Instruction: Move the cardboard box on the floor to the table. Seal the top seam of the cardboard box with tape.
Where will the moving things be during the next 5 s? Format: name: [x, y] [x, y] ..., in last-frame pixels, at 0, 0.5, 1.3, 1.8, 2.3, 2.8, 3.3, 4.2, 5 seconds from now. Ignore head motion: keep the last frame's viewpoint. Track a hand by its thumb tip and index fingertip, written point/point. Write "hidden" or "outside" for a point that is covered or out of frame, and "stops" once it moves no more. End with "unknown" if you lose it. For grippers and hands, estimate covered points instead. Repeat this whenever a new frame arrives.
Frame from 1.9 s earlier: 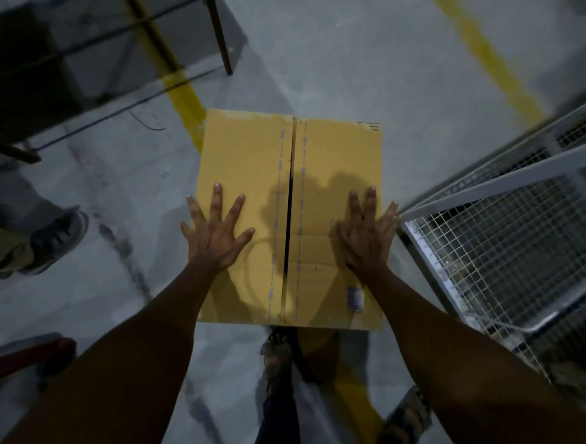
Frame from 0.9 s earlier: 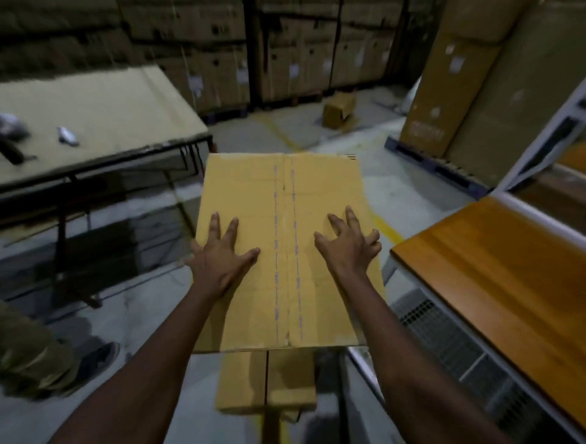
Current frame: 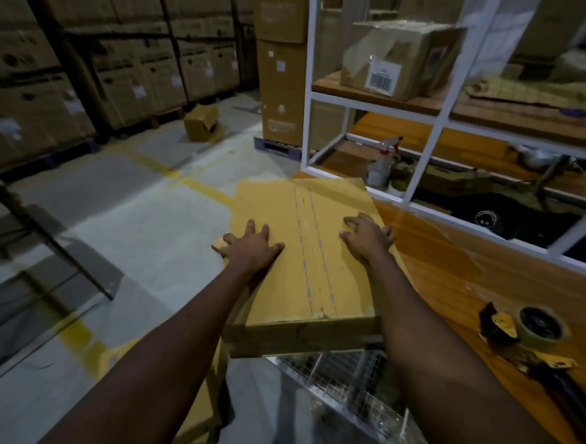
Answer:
large yellow-brown cardboard box: [309, 261] [316, 258] [333, 242] [342, 242] [341, 243] [358, 258] [413, 282] stops
yellow and black tape dispenser: [531, 348] [531, 348] [529, 344] [534, 343] outside [406, 170] [366, 150] [369, 140] [366, 192]
left hand: [285, 245]/[264, 227] [367, 322]/[383, 278] [469, 278]/[445, 245] [476, 269]/[451, 240] [416, 242]/[413, 226] [318, 210]/[327, 196] [338, 235]/[340, 218] [335, 187]/[336, 187] [308, 200]/[305, 204]
right hand: [340, 233]/[344, 223] [411, 257]/[420, 245] [545, 392]/[578, 393] [551, 389]/[576, 379] outside [418, 209]/[439, 198] [385, 184]/[401, 170] [389, 178]/[407, 164] [386, 213]/[399, 198]

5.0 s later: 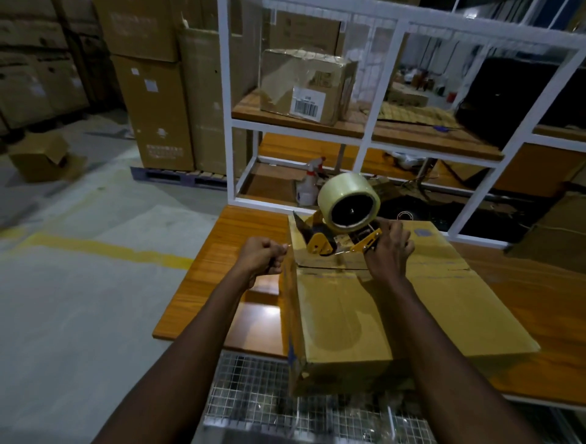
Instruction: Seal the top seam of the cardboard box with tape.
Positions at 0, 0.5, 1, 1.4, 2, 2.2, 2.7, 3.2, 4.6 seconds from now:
large yellow-brown cardboard box: [394, 298] [394, 298] [394, 298] [394, 298] [394, 298] [394, 298] [394, 298] [390, 296] [365, 296]
yellow and black tape dispenser: [344, 224] [338, 240] [336, 247] [338, 247] [338, 247] [337, 248] [336, 249] [368, 254] [438, 254]
left hand: [285, 246]/[283, 252] [282, 263]/[281, 268] [288, 271]/[288, 279] [284, 271]/[280, 265] [307, 287]/[295, 267] [309, 286]/[284, 256] [307, 282]/[292, 251] [324, 273]/[307, 244] [387, 280]/[360, 256]
right hand: [365, 241]/[374, 223] [360, 255]/[365, 235] [355, 259]/[365, 241] [355, 260]/[365, 241] [354, 260]/[365, 242] [356, 261]/[365, 243] [361, 261]/[365, 247] [398, 266]/[402, 251] [476, 265]/[475, 253]

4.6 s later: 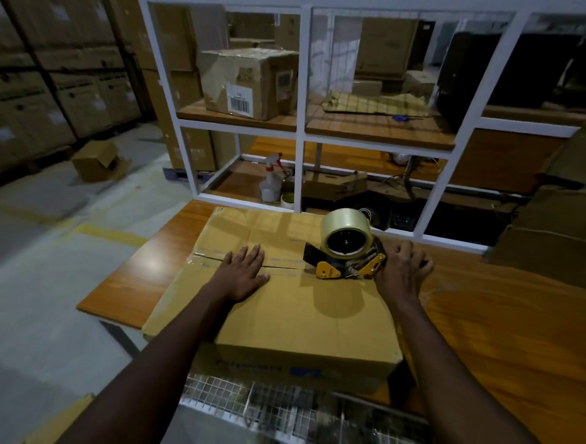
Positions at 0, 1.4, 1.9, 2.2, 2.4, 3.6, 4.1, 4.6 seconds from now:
large yellow-brown cardboard box: [279, 291] [226, 275] [231, 277] [231, 276] [225, 270] [231, 267] [224, 265] [221, 264]
yellow and black tape dispenser: [346, 251] [339, 252] [356, 259] [357, 260] [344, 260] [363, 283] [351, 286] [350, 298]
left hand: [271, 273]/[262, 249] [249, 267]/[248, 245] [323, 302]/[306, 260] [334, 303]/[308, 259] [315, 293]/[297, 253] stops
right hand: [384, 265]/[386, 252] [377, 283]/[377, 262] [386, 296]/[394, 271] [381, 297]/[389, 269] [364, 287]/[372, 271] [382, 302]/[392, 298] [363, 322]/[362, 307] [345, 320]/[356, 333]

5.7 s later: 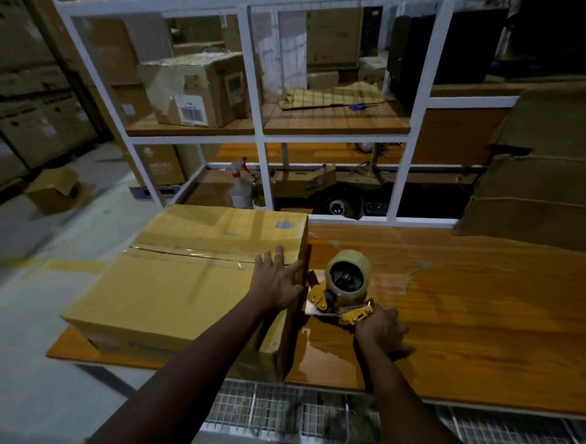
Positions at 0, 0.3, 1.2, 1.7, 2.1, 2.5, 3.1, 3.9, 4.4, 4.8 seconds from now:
large yellow-brown cardboard box: [197, 279] [196, 281] [216, 288] [259, 285] [264, 290] [248, 290] [271, 288] [290, 276] stops
yellow and black tape dispenser: [344, 291] [370, 259] [223, 213] [197, 218] [210, 214] [220, 218] [292, 230] [264, 227] [237, 221] [229, 216]
left hand: [302, 284]/[300, 256] [310, 290]/[293, 268] [140, 266]/[144, 240] [162, 288]/[165, 263] [152, 299]/[168, 258] [190, 333]/[188, 299] [274, 342]/[250, 317] [215, 300]/[211, 272] [174, 265]/[175, 253] [186, 252]/[195, 263]
right hand: [361, 308]/[364, 317] [387, 280]/[387, 291] [245, 235]/[245, 227] [228, 236]/[227, 226] [236, 235]/[239, 223] [246, 241]/[246, 229] [320, 253]/[322, 245] [288, 255]/[294, 241] [255, 246]/[256, 244] [247, 241]/[245, 244]

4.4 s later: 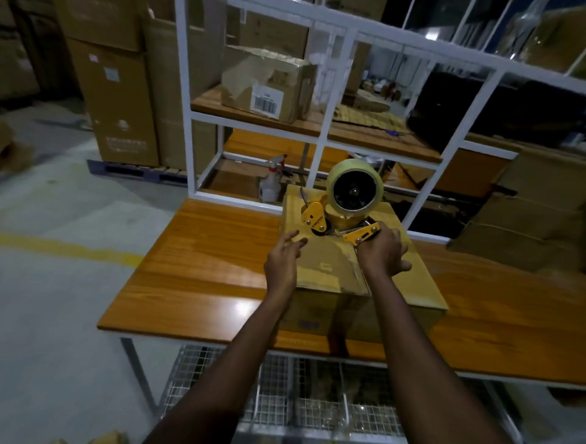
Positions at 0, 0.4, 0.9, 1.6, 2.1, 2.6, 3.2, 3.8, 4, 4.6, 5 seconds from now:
yellow and black tape dispenser: [348, 209] [345, 204] [344, 208] [329, 255] [326, 261] [326, 261] [326, 261] [325, 261] [324, 259] [353, 266] [369, 271]
left hand: [298, 240]/[299, 229] [306, 229]/[306, 241] [302, 242]/[306, 244] [272, 284]/[272, 289] [274, 290]/[276, 300] [284, 310]/[289, 279] [293, 310]/[276, 282] [291, 303]/[285, 280] [287, 304]/[284, 280] [300, 303]/[292, 275] [308, 313]/[291, 279]
right hand: [365, 233]/[365, 231] [360, 227]/[360, 229] [358, 234]/[359, 234] [358, 271]/[354, 260] [363, 283]/[355, 262] [360, 282]/[355, 264] [362, 283]/[356, 262] [358, 280]/[356, 265] [355, 276]/[355, 265] [382, 289]/[384, 273] [402, 291]/[403, 275]

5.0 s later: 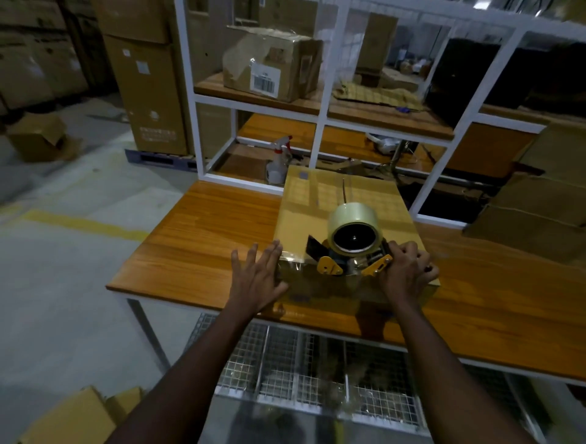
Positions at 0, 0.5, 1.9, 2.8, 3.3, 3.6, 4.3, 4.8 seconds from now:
yellow and black tape dispenser: [353, 247] [365, 250] [446, 269] [474, 286] [465, 294] [463, 296] [495, 317] [470, 236]
left hand: [286, 284]/[275, 253] [333, 282]/[312, 247] [415, 301]/[392, 262] [438, 306]/[413, 263] [435, 306]/[414, 264] [445, 312]/[416, 263] [428, 307]/[417, 263] [391, 294]/[372, 254]
right hand: [386, 269]/[388, 252] [397, 274]/[403, 258] [478, 295]/[480, 276] [501, 311]/[504, 300] [481, 319]/[491, 307] [474, 329]/[483, 310] [498, 348]/[506, 345] [487, 267]/[490, 265]

